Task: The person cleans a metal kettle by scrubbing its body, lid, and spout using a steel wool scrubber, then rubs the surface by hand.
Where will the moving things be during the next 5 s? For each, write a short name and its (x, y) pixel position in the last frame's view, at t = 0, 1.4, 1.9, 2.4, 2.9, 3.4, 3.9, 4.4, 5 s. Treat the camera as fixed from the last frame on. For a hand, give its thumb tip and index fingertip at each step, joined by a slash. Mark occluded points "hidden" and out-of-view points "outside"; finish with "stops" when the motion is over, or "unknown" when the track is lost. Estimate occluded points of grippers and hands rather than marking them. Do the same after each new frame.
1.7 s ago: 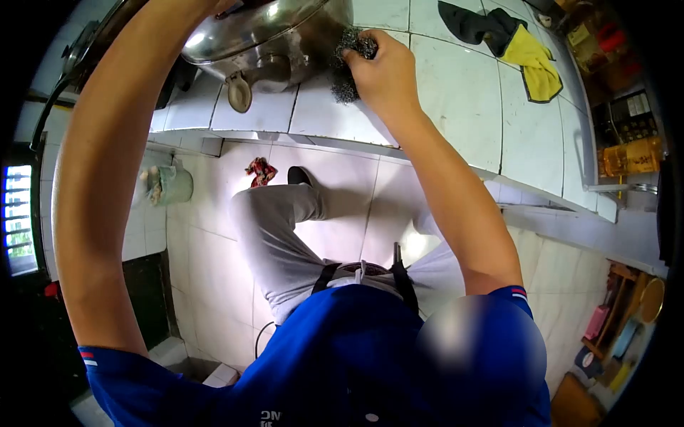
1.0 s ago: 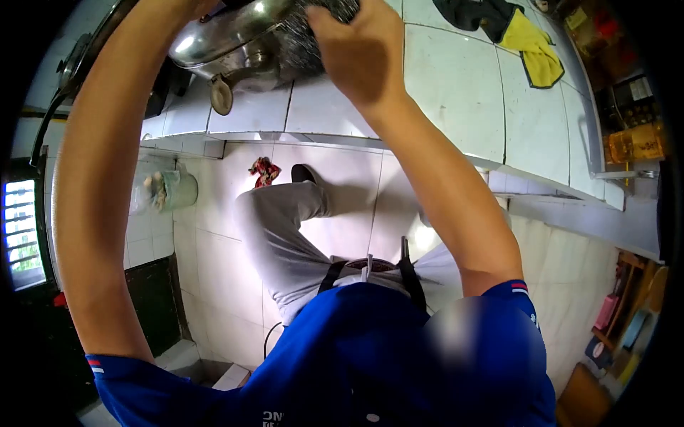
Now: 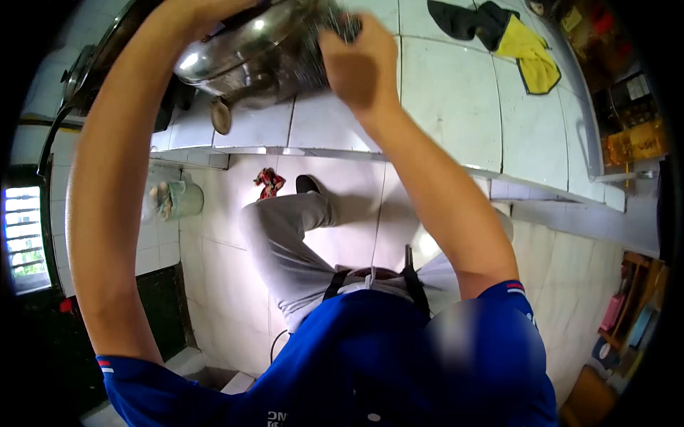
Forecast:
stainless steel kettle: (251, 48) hidden hidden (226, 53) (262, 50) (297, 33) (327, 29) (341, 23) (342, 27)
steel wool scrubber: (323, 43) hidden hidden (358, 42) (415, 59) (428, 36) (425, 49) (418, 32) (414, 4)

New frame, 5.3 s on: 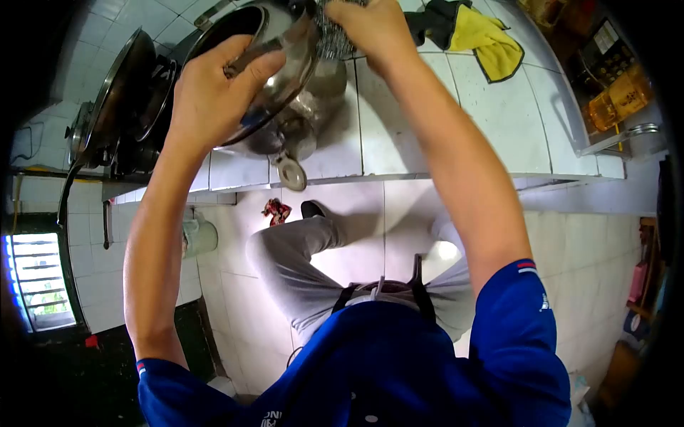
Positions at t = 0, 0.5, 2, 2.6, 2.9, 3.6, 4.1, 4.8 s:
stainless steel kettle: (278, 77) (266, 82) (270, 73) (272, 72) (269, 75) (261, 67) (260, 54) (272, 55)
steel wool scrubber: (338, 27) (330, 85) (330, 29) (333, 61) (325, 62) (389, 58) (376, 93) (401, 93)
left hand: (275, 61)/(257, 54) (275, 58)/(259, 56) (273, 53)/(252, 52) (273, 56)/(253, 47) (273, 53)/(255, 46) (266, 67)/(262, 51) (266, 77)/(257, 51) (268, 139)/(257, 62)
right hand: (332, 18)/(340, 16) (321, 45)/(333, 42) (323, 20)/(331, 18) (326, 59)/(336, 56) (312, 35)/(327, 35) (377, 41)/(382, 37) (364, 91)/(371, 75) (386, 87)/(397, 70)

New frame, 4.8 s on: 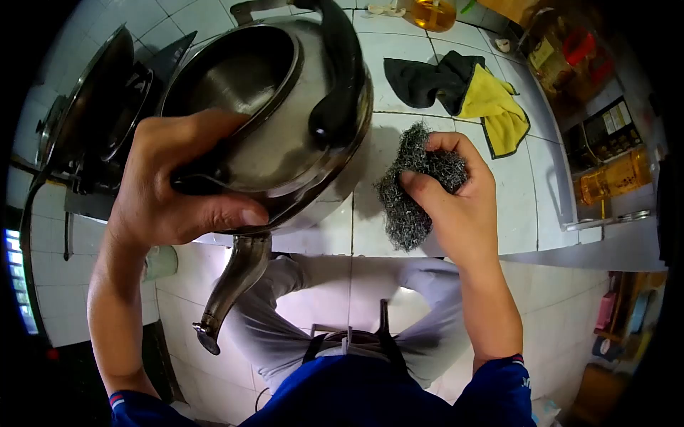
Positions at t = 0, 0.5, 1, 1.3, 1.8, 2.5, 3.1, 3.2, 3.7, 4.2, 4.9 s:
stainless steel kettle: (273, 117) (272, 117) (265, 117) (275, 124) (280, 131) (281, 127) (282, 127) (274, 123) (263, 114) (240, 118) (207, 148)
steel wool scrubber: (417, 184) (379, 173) (377, 125) (377, 117) (368, 112) (360, 111) (352, 103) (349, 184) (313, 192) (292, 173) (314, 126)
left hand: (259, 237)/(250, 123) (261, 228)/(246, 137) (258, 215)/(235, 128) (251, 199)/(246, 131) (248, 186)/(237, 128) (244, 180)/(230, 121) (241, 180)/(228, 126) (240, 183)/(233, 125) (242, 160)/(237, 123) (245, 135)/(236, 107) (229, 123)/(219, 123)
right hand: (403, 176)/(415, 151) (366, 149)/(378, 134) (372, 122)/(375, 115) (364, 116)/(372, 107) (363, 114)/(363, 115) (350, 113)/(361, 101) (352, 98)/(360, 89) (336, 144)/(347, 129) (307, 162)/(324, 136) (297, 131)/(316, 101) (288, 133)/(300, 94)

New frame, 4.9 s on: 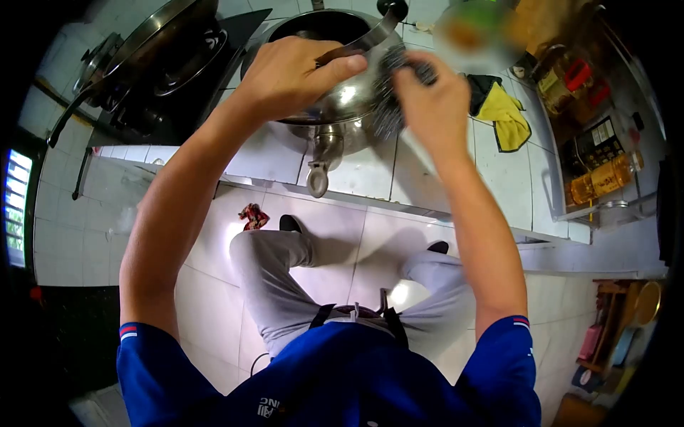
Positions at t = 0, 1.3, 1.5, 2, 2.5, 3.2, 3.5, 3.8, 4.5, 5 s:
stainless steel kettle: (326, 80) (311, 96) (312, 98) (307, 99) (301, 98) (279, 91) (279, 89) (284, 82) (280, 85) (298, 97)
steel wool scrubber: (398, 88) (391, 106) (391, 101) (394, 93) (402, 94) (401, 107) (402, 100) (418, 102) (455, 146) (380, 180)
left hand: (361, 65)/(331, 70) (365, 67)/(334, 72) (369, 64)/(331, 70) (368, 59)/(332, 65) (363, 57)/(330, 66) (339, 61)/(317, 87) (343, 60)/(319, 80) (350, 58)/(324, 76) (315, 99)/(314, 59) (304, 71)/(291, 70)
right hand: (383, 86)/(391, 68) (380, 106)/(386, 89) (379, 97)/(391, 89) (382, 106)/(381, 84) (399, 99)/(401, 79) (388, 124)/(408, 95) (386, 120)/(413, 82) (403, 111)/(428, 77) (447, 131)/(468, 116) (373, 168)/(391, 156)

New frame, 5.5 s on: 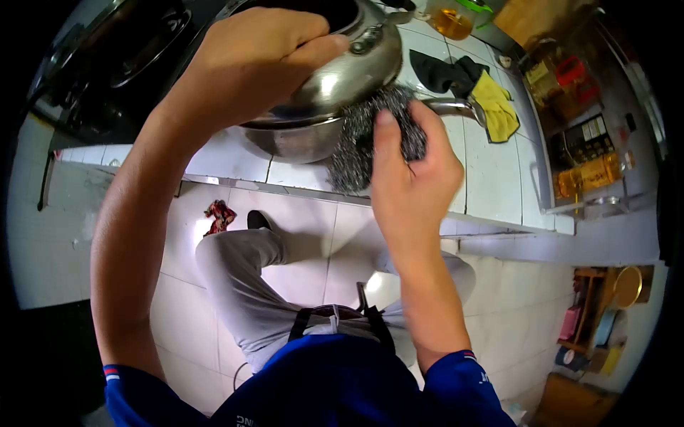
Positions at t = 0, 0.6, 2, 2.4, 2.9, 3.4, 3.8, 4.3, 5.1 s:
stainless steel kettle: (315, 75) (335, 73) (337, 76) (339, 72) (339, 72) (338, 69) (335, 70) (333, 70) (276, 66)
steel wool scrubber: (374, 137) (352, 162) (364, 110) (345, 131) (350, 129) (353, 121) (348, 133) (379, 103) (380, 88)
left hand: (336, 40)/(298, 57) (349, 42)/(305, 61) (351, 38)/(304, 57) (344, 37)/(298, 56) (344, 36)/(299, 54) (343, 36)/(300, 55) (339, 37)/(299, 55) (346, 36)/(302, 57) (336, 30)/(304, 47)
right hand: (379, 119)/(400, 108) (372, 134)/(386, 115) (384, 105)/(388, 99) (374, 113)/(374, 102) (383, 107)/(378, 98) (385, 101)/(383, 94) (375, 116)/(372, 103) (392, 93)/(401, 86) (391, 77)/(396, 79)

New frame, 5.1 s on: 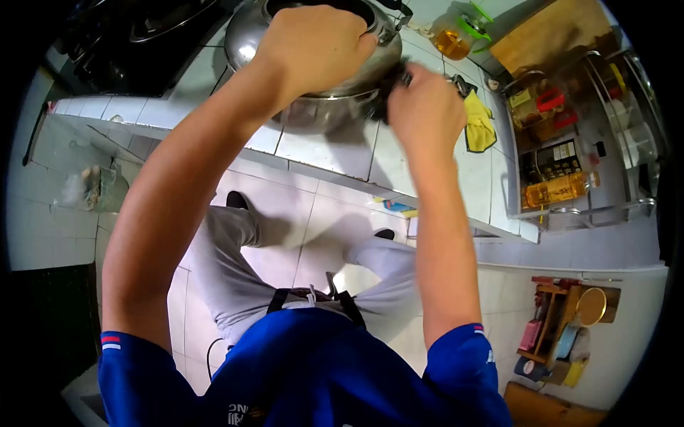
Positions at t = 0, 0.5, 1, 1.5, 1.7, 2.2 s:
stainless steel kettle: (315, 56) (313, 63) (314, 74) (309, 75) stops
steel wool scrubber: (392, 91) (367, 111) (373, 108) (379, 95) (373, 104) (373, 103)
left hand: (372, 39)/(340, 46) (361, 33)/(334, 46) (363, 31)/(335, 43) (373, 40)/(334, 49) (366, 36)/(335, 43) (348, 37)/(319, 40)
right hand: (403, 84)/(406, 86) (386, 88)/(393, 92) (380, 84)/(390, 87) (377, 79)/(387, 81) (379, 80)/(392, 80) (375, 81)/(391, 77)

